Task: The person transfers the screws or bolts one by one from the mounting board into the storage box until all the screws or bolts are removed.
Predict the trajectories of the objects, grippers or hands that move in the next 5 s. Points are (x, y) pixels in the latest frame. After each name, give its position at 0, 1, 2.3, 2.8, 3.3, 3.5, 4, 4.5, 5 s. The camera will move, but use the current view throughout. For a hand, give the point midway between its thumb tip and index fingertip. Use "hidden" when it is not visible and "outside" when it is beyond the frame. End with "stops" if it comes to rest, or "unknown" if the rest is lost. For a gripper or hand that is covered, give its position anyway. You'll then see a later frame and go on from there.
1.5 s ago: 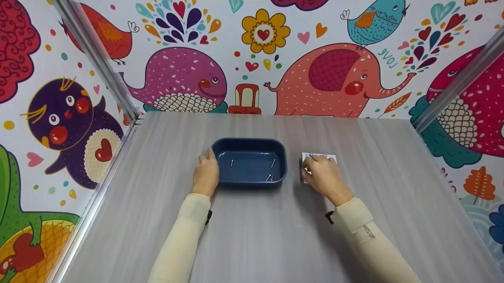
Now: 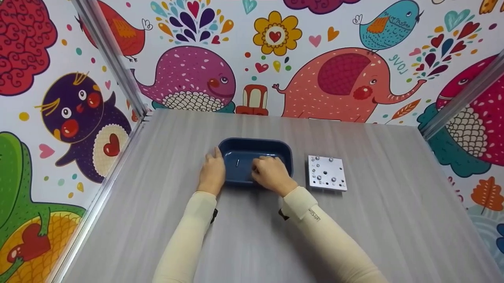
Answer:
small silver screw: (317, 166) hidden hidden hidden hidden (320, 164) (309, 160) (279, 160) hidden
right hand: (253, 173) (303, 175) (319, 168) (320, 168) (322, 164) (324, 162) (309, 158) (280, 155) (265, 164)

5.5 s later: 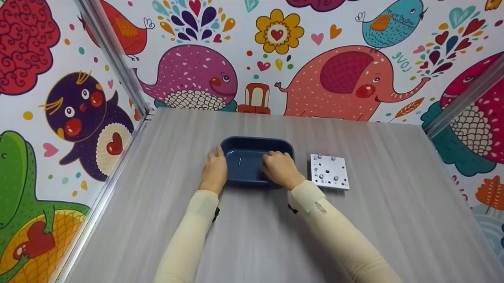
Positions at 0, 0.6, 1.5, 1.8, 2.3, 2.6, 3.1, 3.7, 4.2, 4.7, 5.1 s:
right hand: (265, 168) (278, 159) (311, 162) (317, 164) (318, 172) (319, 172) (321, 168) (317, 164) (298, 158) (271, 159) (259, 167)

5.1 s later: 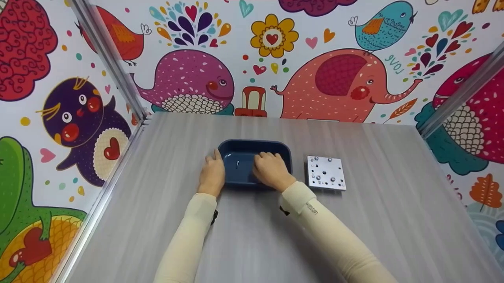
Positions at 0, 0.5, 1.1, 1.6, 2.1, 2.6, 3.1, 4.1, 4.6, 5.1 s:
right hand: (257, 169) (259, 167) (289, 169) (311, 160) (315, 157) (314, 164) (318, 159) (284, 155) (268, 163) (273, 161)

